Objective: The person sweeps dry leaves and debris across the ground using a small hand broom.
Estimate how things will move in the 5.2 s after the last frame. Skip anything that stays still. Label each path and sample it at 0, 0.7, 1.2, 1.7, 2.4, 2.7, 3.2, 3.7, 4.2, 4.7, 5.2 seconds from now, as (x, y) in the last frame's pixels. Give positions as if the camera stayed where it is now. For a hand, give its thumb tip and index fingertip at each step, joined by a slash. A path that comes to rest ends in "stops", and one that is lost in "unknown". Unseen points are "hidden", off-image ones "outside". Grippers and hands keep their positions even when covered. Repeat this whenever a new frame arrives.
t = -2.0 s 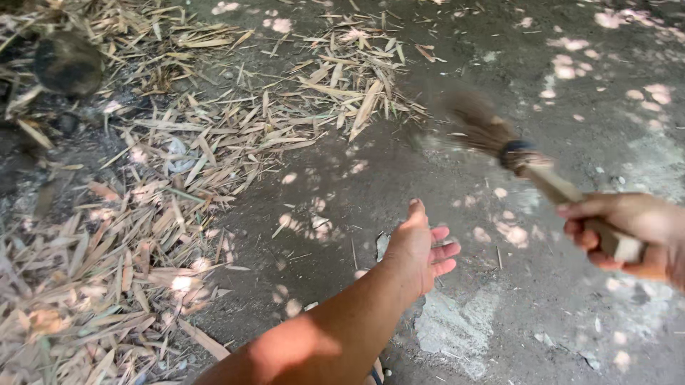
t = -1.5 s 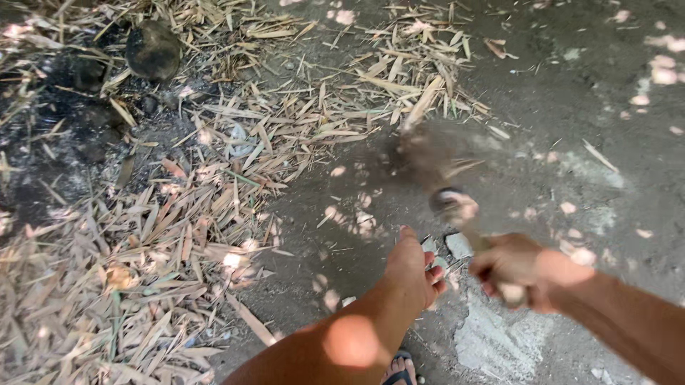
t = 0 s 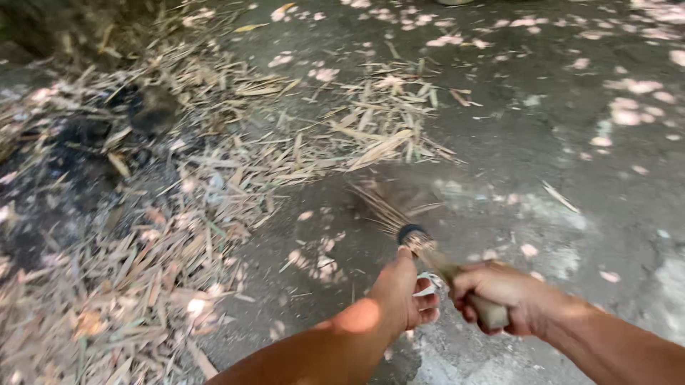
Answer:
small stick broom with wooden handle: (417, 242) outside (436, 210) (505, 149) (412, 168) (457, 159) (344, 159) (517, 126) (440, 149) (586, 93) (524, 135)
left hand: (403, 251)/(417, 266) (479, 220)/(485, 245) (436, 209)/(449, 230) (404, 177)/(416, 196) (397, 179)/(418, 201) (394, 189)/(409, 210) (348, 164)/(381, 173) (356, 168)/(375, 183) (429, 166)/(438, 181) (604, 124)/(616, 145) (495, 168)/(496, 189)
right hand: (457, 291)/(456, 285) outside (474, 271)/(469, 261) (537, 184)/(540, 190) (490, 209)/(487, 200) (486, 194)/(490, 199) (421, 181)/(415, 179) (550, 141)/(555, 146) (482, 181)/(485, 182) (612, 134)/(608, 138) (546, 163)/(543, 172)

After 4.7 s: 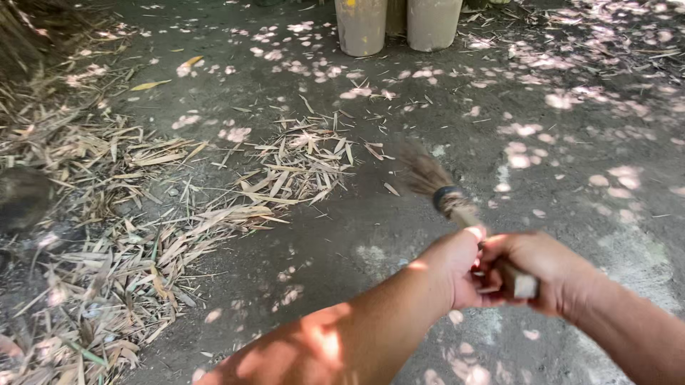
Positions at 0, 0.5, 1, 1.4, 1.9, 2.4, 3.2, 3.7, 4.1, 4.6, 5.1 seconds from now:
small stick broom with wooden handle: (456, 207) (415, 232) (357, 220) (397, 210) (353, 204) (452, 184) (305, 190) (410, 163) (449, 175) (310, 181) (409, 158)
left hand: (479, 234)/(494, 252) (390, 274)/(397, 293) (379, 227)/(408, 242) (373, 230)/(384, 243) (392, 218)/(409, 227) (466, 198)/(467, 212) (328, 191)/(328, 188) (431, 166)/(430, 172) (457, 184)/(452, 190) (331, 175)/(330, 177) (418, 164)/(419, 178)
right hand: (485, 254)/(483, 256) (438, 264)/(437, 273) (402, 261)/(394, 253) (407, 238)/(411, 243) (412, 237)/(395, 231) (492, 182)/(485, 184) (349, 188)/(356, 178) (422, 152)/(415, 154) (493, 178)/(486, 189) (479, 167)/(475, 172) (460, 142)/(458, 144)

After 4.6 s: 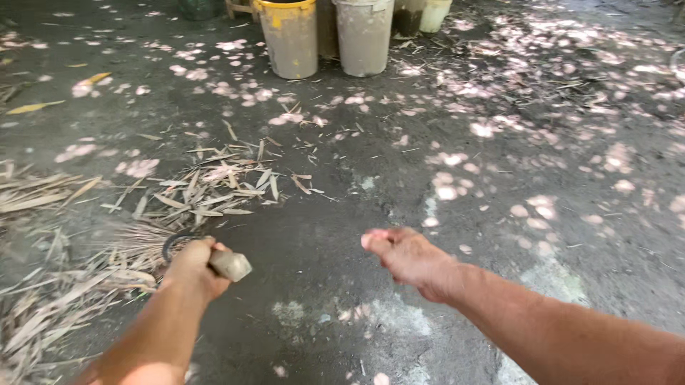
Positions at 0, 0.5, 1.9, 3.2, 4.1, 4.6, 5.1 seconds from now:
small stick broom with wooden handle: (182, 249) (286, 231) (304, 168) (345, 147) (205, 192) (270, 138) (299, 165)
left hand: (213, 237)/(211, 242) (298, 237)/(296, 258) (313, 175)/(315, 181) (349, 153)/(348, 165) (221, 194)/(225, 199) (284, 139)/(285, 149) (307, 168)/(308, 177)
right hand: (365, 244)/(370, 241) (347, 209)/(354, 204) (294, 153)/(303, 148) (368, 141)/(371, 136) (287, 154)/(291, 153) (292, 126)/(299, 121) (313, 150)/(322, 148)

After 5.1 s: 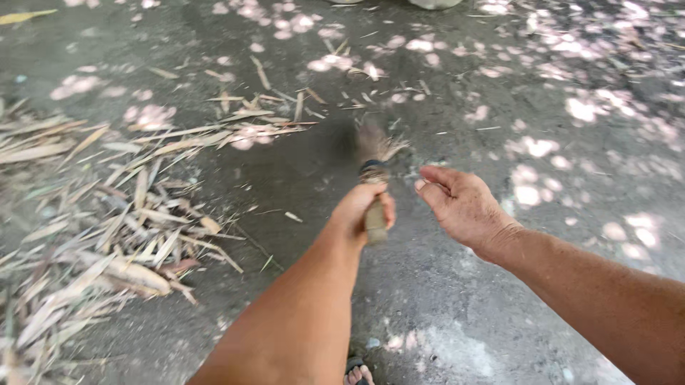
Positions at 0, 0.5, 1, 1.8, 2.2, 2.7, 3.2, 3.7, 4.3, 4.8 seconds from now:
small stick broom with wooden handle: (374, 178) (207, 199) (351, 140) (339, 162) (445, 98) (364, 134) (264, 111) (466, 55) (477, 105) (414, 66)
left hand: (384, 181)/(385, 198) (232, 204)/(237, 209) (368, 144)/(377, 154) (368, 164)/(368, 169) (459, 111)/(460, 121) (363, 141)/(367, 146) (298, 114)/(298, 122) (477, 61)/(481, 75) (470, 108)/(472, 114) (424, 76)/(428, 88)
right hand: (419, 186)/(423, 171) (334, 162)/(335, 148) (371, 127)/(369, 114) (501, 146)/(481, 149) (478, 128)/(476, 125) (435, 109)/(432, 118) (367, 69)/(365, 70) (450, 40)/(446, 39) (577, 52)/(565, 61) (544, 31)/(530, 35)

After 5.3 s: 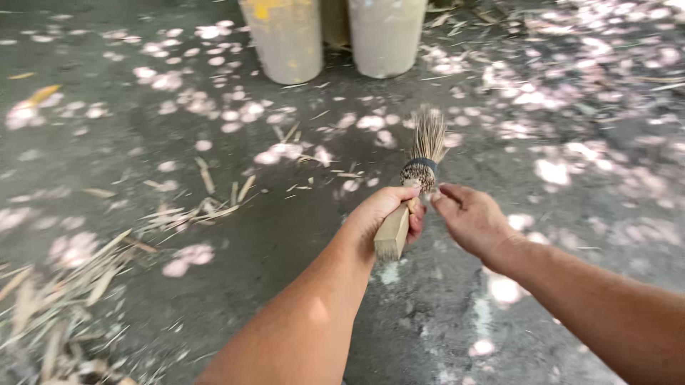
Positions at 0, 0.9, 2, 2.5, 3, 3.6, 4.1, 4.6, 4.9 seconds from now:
small stick broom with wooden handle: (417, 182) (178, 240) (163, 238) (394, 141) (272, 203) (254, 146) (172, 236) (23, 264) (169, 167)
left hand: (418, 187)/(415, 198) (204, 242)/(208, 246) (186, 245)/(194, 252) (403, 151)/(408, 159) (271, 208)/(276, 211) (264, 156)/(270, 172) (170, 253)/(174, 258) (70, 261)/(80, 270) (181, 174)/(193, 179)
right hand: (436, 196)/(442, 189) (285, 208)/(294, 195) (301, 175)/(305, 167) (402, 143)/(404, 138) (386, 151)/(387, 150) (333, 126)/(334, 123) (225, 153)/(235, 151) (149, 171)/(159, 163) (184, 134)/(196, 131)

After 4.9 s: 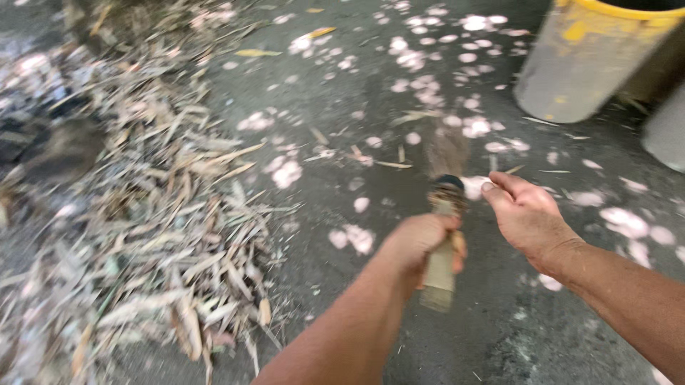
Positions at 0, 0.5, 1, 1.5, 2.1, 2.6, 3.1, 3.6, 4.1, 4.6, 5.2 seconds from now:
small stick broom with wooden handle: (446, 205) (592, 239) (467, 201) (591, 191) (333, 182) (417, 151) (336, 171) (346, 144) (347, 160) (455, 120) (501, 136)
left hand: (455, 221)/(461, 232) (585, 246)/(587, 264) (474, 216)/(476, 224) (585, 200)/(587, 214) (334, 190)/(337, 195) (422, 161)/(429, 172) (337, 176)/(344, 184) (357, 156)/(361, 161) (352, 163)/(359, 171) (466, 131)/(469, 139) (501, 143)/(503, 149)
right hand: (486, 184)/(487, 177) (657, 242)/(653, 233) (682, 218)/(667, 209) (636, 205)/(627, 201) (483, 170)/(479, 166) (456, 154)/(458, 149) (433, 158)/(434, 155) (386, 135)/(387, 130) (435, 141)/(433, 140) (513, 79)/(507, 78) (523, 111)/(526, 113)

